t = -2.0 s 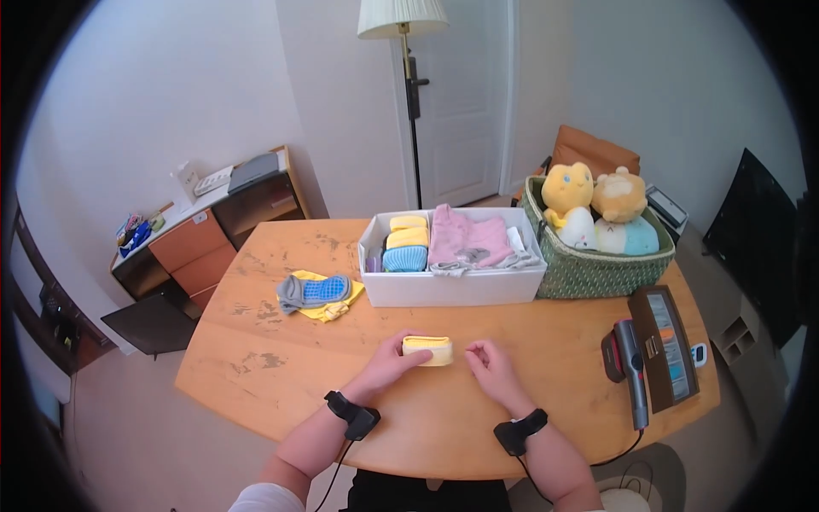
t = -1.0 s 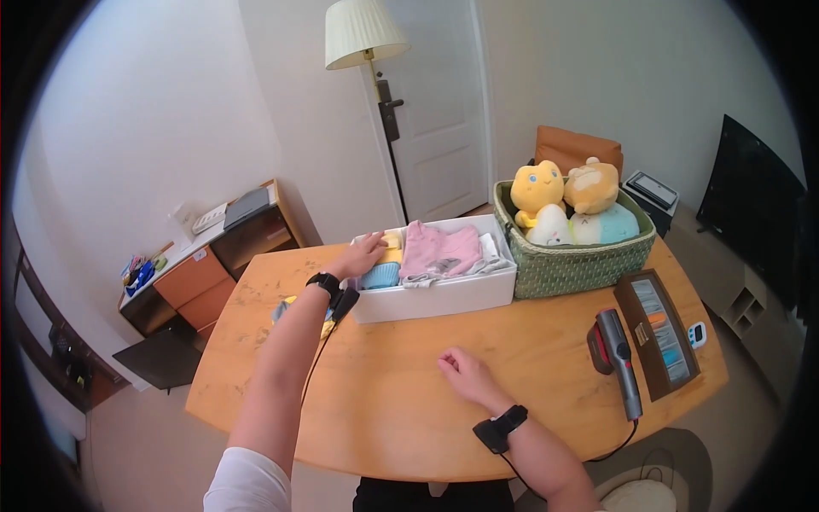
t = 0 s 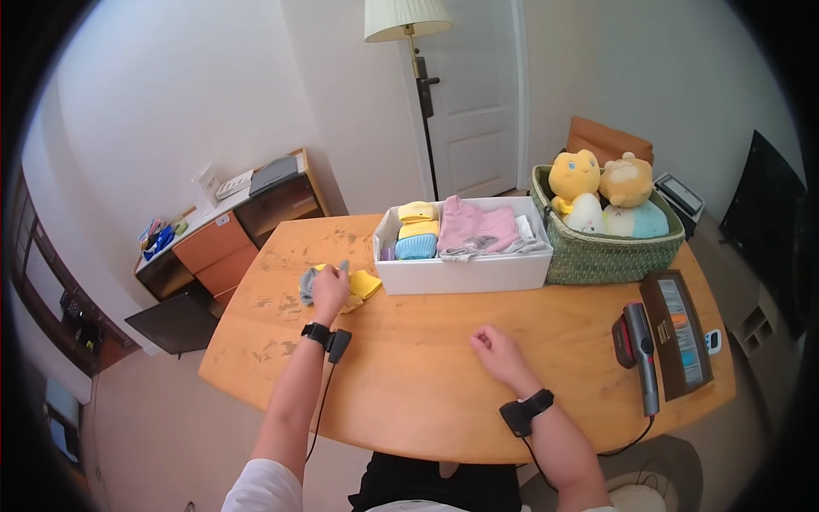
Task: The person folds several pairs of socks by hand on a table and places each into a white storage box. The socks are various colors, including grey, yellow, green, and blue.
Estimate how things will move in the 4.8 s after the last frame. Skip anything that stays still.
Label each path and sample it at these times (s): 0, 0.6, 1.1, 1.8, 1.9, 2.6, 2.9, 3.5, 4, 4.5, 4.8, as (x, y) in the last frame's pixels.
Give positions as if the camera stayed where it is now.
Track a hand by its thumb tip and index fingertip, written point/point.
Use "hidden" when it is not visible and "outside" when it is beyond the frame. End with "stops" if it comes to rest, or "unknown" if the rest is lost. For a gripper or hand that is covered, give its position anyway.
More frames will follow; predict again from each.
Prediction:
grey socks with blue grips: (320, 279) (436, 351) (442, 338) (454, 347) (453, 350) (446, 349) (458, 351) (452, 349) (452, 347) (433, 330) (443, 346)
left hand: (346, 273)/(337, 276) (409, 304)/(413, 312) (417, 319)/(416, 312) (433, 335)/(441, 331) (431, 333)/(441, 333) (405, 314)/(416, 319) (420, 318)/(428, 317) (436, 336)/(444, 327) (435, 333)/(443, 332) (402, 305)/(406, 300) (412, 311)/(411, 308)
right hand: (473, 340)/(478, 339) (457, 370)/(450, 344) (467, 349)/(459, 336) (465, 362)/(469, 365) (466, 360)/(465, 364) (466, 351)/(452, 354) (478, 338)/(464, 340) (456, 358)/(456, 354) (459, 355)/(458, 343) (460, 361)/(458, 339) (466, 364)/(464, 344)

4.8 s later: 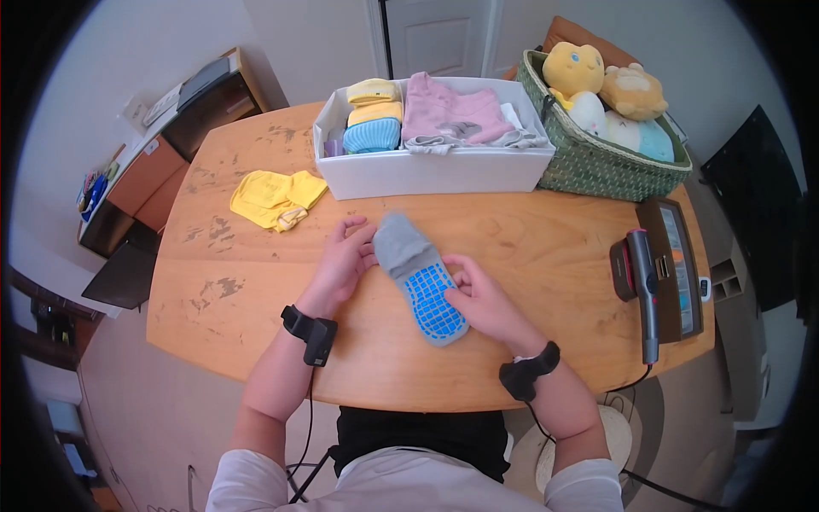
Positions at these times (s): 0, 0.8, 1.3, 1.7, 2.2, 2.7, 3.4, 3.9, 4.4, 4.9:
grey socks with blue grips: (418, 276) (412, 279) (421, 293) (416, 288) (416, 290) (426, 277) (434, 267) (432, 268) (422, 263) (417, 262)
left hand: (370, 223)/(368, 218) (378, 232)/(371, 200) (396, 251)/(404, 224) (386, 235)/(400, 228) (386, 227)/(401, 217) (400, 243)/(394, 204) (393, 247)/(385, 212) (418, 283)/(423, 250) (406, 262)/(414, 247) (395, 237)/(405, 241)
right hand: (446, 292)/(441, 264) (446, 311)/(423, 285) (440, 299)/(442, 274) (442, 301)/(443, 290) (441, 308)/(431, 294) (448, 277)/(442, 263) (466, 266)/(459, 243) (450, 281)/(452, 253) (449, 275)/(457, 247) (443, 298)/(442, 271)

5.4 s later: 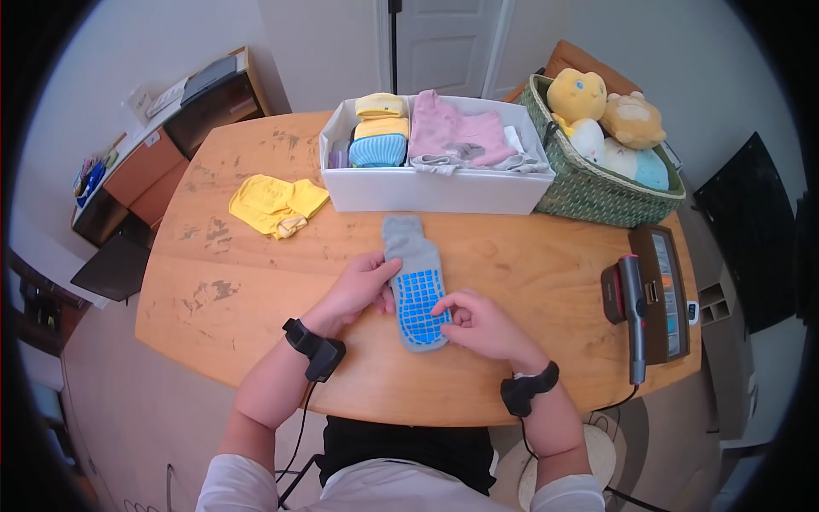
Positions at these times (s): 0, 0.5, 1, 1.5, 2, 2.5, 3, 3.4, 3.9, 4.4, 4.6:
grey socks with blue grips: (415, 282) (415, 281) (414, 276) (413, 275) (416, 290) (415, 300) (410, 306) (416, 313) (411, 279) stops
left hand: (399, 256)/(406, 269) (400, 265)/(402, 260) (397, 257)/(394, 245) (397, 255)/(393, 244) (401, 264)/(394, 250) (403, 242)/(399, 224) (420, 232)/(408, 228) (407, 250)/(406, 245) (405, 307)/(409, 301) (401, 354)/(402, 345) (402, 350)/(402, 344)
right hand: (442, 330)/(437, 314) (437, 342)/(434, 327) (430, 344)/(430, 332) (429, 344)/(429, 335) (430, 361)/(433, 356) (420, 356)/(414, 349) (417, 369)/(412, 362) (421, 366)/(414, 361) (414, 349)/(409, 337) (423, 347)/(428, 340) (427, 348)/(431, 342)

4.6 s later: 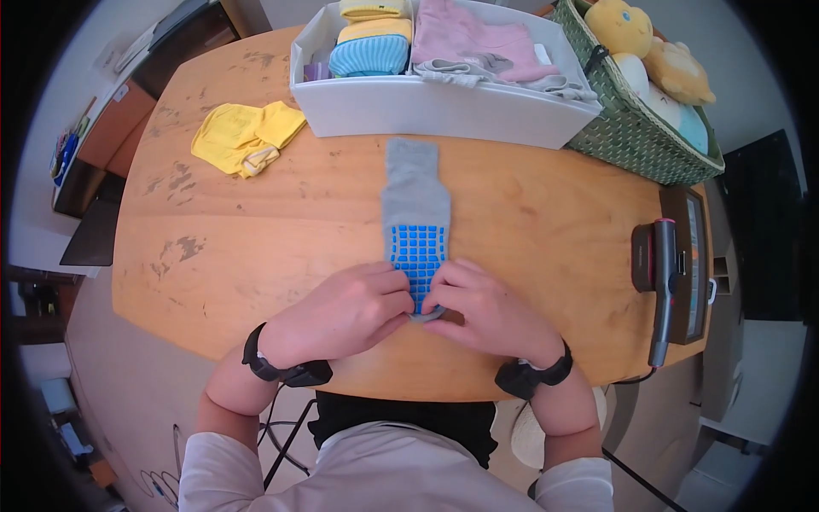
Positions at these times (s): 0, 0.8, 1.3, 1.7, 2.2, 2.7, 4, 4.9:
left hand: (401, 320)/(401, 313) (404, 325)/(402, 314) (409, 316)/(403, 307) (412, 313)/(408, 304) (411, 305)/(408, 300) (410, 310)/(410, 302) (411, 303)/(413, 284) (408, 298)/(409, 279)
right hand: (434, 318)/(439, 311) (434, 315)/(440, 309) (433, 313)/(442, 304) (433, 310)/(440, 305) (434, 303)/(440, 298) (431, 296)/(440, 293) (439, 297)/(445, 285) (437, 298)/(442, 282)

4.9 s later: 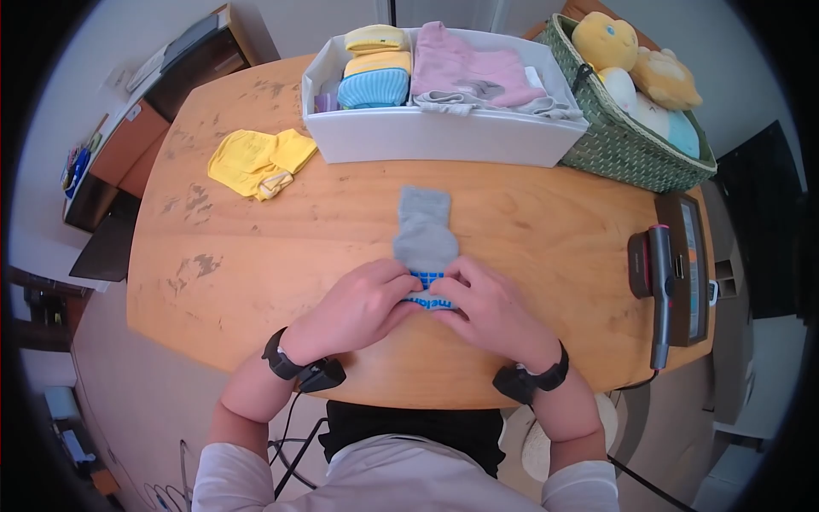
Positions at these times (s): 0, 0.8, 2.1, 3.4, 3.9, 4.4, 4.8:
grey socks with blue grips: (426, 256) (422, 268) (423, 275) (423, 312) (432, 296) (444, 274) (442, 272)
left hand: (414, 310)/(414, 291) (413, 307)/(418, 289) (416, 304)/(419, 273) (420, 285)/(426, 280) (416, 270)/(419, 265) (415, 272)/(412, 266) (421, 271)/(422, 260)
right hand: (440, 308)/(444, 293) (440, 310)/(439, 291) (441, 306)/(440, 276) (435, 334)/(440, 305) (438, 316)/(447, 288) (456, 274)/(460, 253) (459, 275)/(460, 256)

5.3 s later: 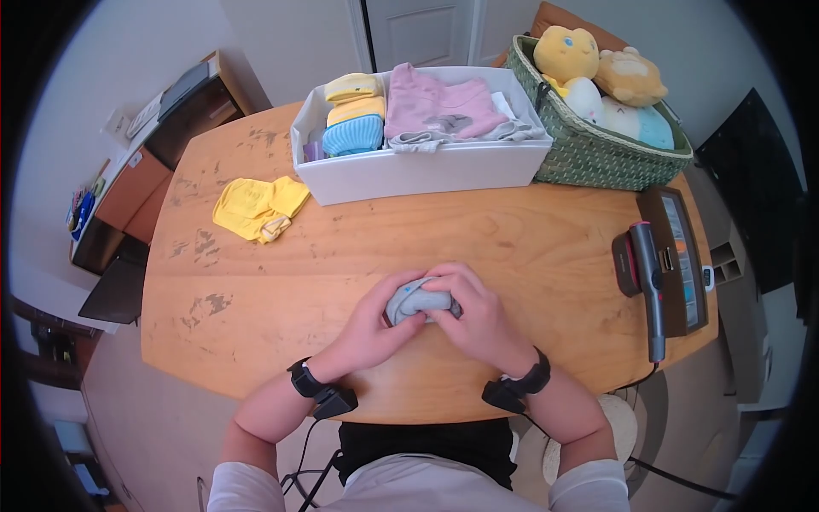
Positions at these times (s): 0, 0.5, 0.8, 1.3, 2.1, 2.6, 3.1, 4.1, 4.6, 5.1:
grey socks with blue grips: (418, 301) (414, 298) (412, 300) (410, 299) (419, 292) (426, 317) (423, 329) (421, 302) (422, 297) (421, 283)
left hand: (419, 315)/(419, 271) (397, 309)/(412, 276) (398, 309)/(408, 278) (421, 316)/(411, 276) (418, 309)/(412, 265) (411, 331)/(409, 291) (412, 350)/(388, 322) (417, 324)/(417, 281) (420, 310)/(419, 286) (423, 290)/(422, 276)
right hand: (433, 306)/(431, 282) (449, 294)/(449, 287) (449, 302)/(450, 298) (441, 310)/(443, 301) (432, 305)/(434, 274) (436, 330)/(458, 304) (439, 339)/(454, 310) (432, 319)/(449, 296) (434, 312)/(433, 281) (434, 295)/(429, 263)

